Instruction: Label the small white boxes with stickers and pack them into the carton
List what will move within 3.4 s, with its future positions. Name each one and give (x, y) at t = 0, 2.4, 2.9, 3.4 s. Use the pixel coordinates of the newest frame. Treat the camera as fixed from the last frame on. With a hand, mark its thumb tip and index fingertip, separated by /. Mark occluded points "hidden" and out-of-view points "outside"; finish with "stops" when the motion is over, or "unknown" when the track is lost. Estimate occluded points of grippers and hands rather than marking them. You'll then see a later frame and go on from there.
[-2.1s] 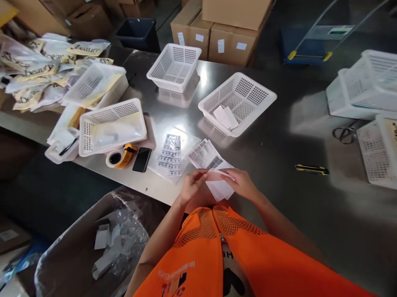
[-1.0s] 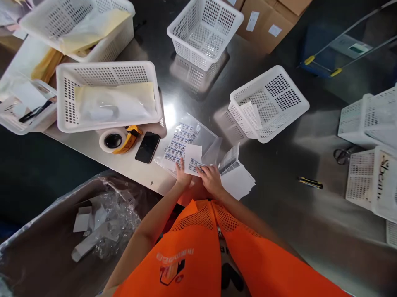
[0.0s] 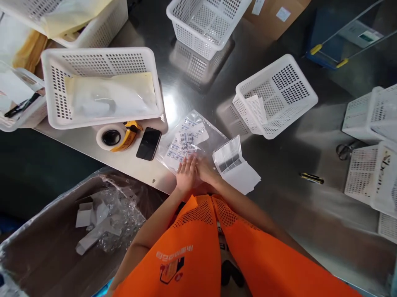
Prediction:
stack of white label sheets: (236, 168) (242, 171) (244, 201) (249, 199)
left hand: (193, 167)/(194, 158) (231, 162)/(225, 157) (232, 199)/(225, 190) (232, 193)/(225, 183)
right hand: (192, 165)/(189, 157) (240, 175)/(244, 167) (248, 202)/(242, 189) (246, 197)/(245, 190)

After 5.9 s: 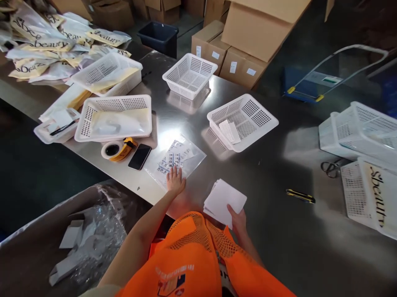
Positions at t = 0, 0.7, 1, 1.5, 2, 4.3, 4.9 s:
clear plastic bag of label sheets: (176, 163) (188, 182) (195, 169) (248, 119) (235, 129) (161, 172) (159, 174)
stack of white label sheets: (225, 203) (197, 178) (203, 170) (255, 118) (238, 135) (152, 175) (156, 177)
white perforated plastic basket: (242, 122) (242, 122) (242, 122) hidden hidden (219, 143) (219, 143)
white sticker backing strip: (230, 132) (230, 132) (230, 132) hidden hidden hidden (124, 184)
left hand: (184, 178)/(180, 169) (182, 168)/(178, 167) (179, 161)/(179, 163) unknown
right hand: (228, 201)/(232, 200) (201, 178)/(211, 178) (209, 171)/(214, 170) (256, 122)/(263, 124) (245, 134)/(250, 130) unknown

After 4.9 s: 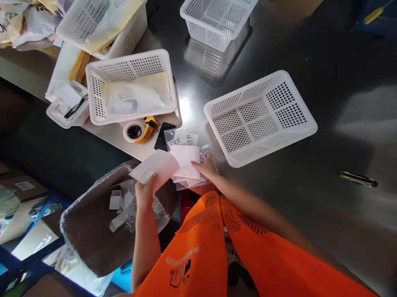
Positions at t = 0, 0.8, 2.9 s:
clear plastic bag of label sheets: (189, 159) (192, 163) (343, 255)
stack of white label sheets: (185, 162) (185, 156) (315, 266)
white sticker backing strip: (154, 168) (143, 178) hidden
left hand: (158, 173)/(153, 170) (150, 182)/(144, 179) (293, 251)/(283, 251)
right hand: (193, 161)/(206, 154) (196, 170)/(195, 156) outside/(329, 278)

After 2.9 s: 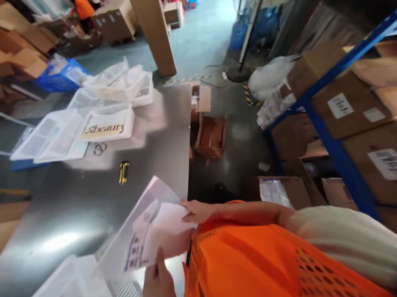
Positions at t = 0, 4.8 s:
right hand: (183, 222)/(175, 207) (178, 229)/(166, 226)

